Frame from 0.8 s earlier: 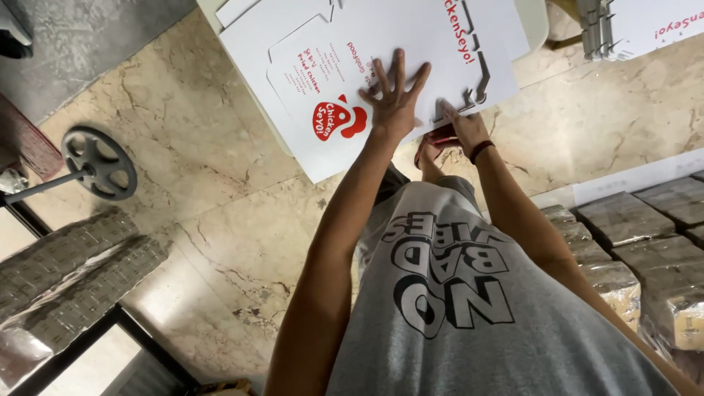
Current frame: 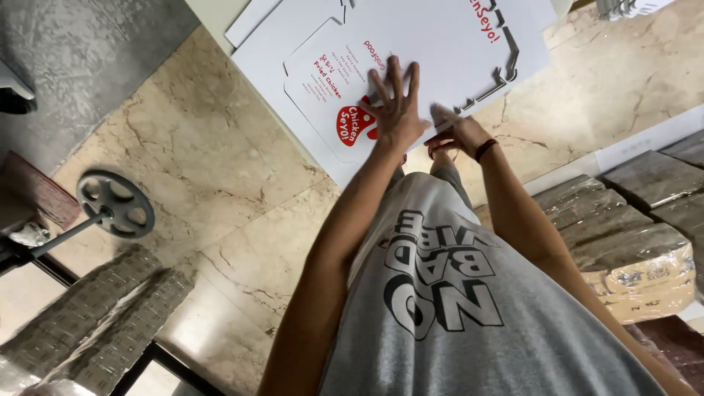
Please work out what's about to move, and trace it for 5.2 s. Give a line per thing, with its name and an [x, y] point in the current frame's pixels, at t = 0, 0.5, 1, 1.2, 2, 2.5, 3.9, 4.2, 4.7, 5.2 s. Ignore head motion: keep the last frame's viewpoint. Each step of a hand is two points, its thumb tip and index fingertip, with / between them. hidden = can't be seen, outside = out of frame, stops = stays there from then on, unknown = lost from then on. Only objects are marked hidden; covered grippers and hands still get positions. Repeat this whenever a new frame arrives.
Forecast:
white cardboard offcut frame: [394, 61] [395, 54] [393, 59] [392, 59] [384, 52] [385, 47] outside outside outside outside
left hand: [425, 122]/[415, 61] [425, 115]/[415, 58] [419, 112]/[417, 55] [416, 112]/[418, 56] [335, 146]/[295, 133] [334, 143]/[297, 145] outside outside outside [333, 115]/[290, 123]
right hand: [439, 102]/[434, 119] [427, 114]/[425, 137] [429, 113]/[426, 138] [429, 112]/[424, 137] [456, 134]/[461, 142] outside outside outside outside outside

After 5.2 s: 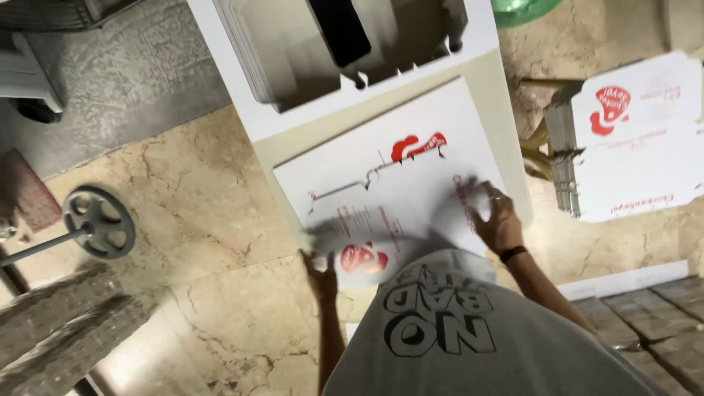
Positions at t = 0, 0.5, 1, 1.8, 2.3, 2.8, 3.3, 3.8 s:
white die-cut box blank with red chicken logo: [398, 225] [392, 237] [556, 224] outside [671, 142] [643, 134] stops
white rectangular sheet with red chicken logo: [380, 148] [380, 148] [380, 148] [380, 148] [380, 148] [380, 148] [396, 186] [394, 194]
left hand: [335, 251]/[298, 246] [321, 263]/[313, 252] [471, 190]/[480, 167] [561, 245]/[564, 235] [455, 274]/[457, 265] [363, 275]/[352, 262] [333, 256]/[322, 250] [322, 267]/[320, 277]
right hand: [467, 208]/[482, 182] [464, 226]/[467, 212] [618, 275]/[642, 267] [617, 250]/[608, 254] [613, 201]/[610, 203] [628, 205]/[641, 222] [510, 210]/[514, 204] [503, 208]/[513, 214]

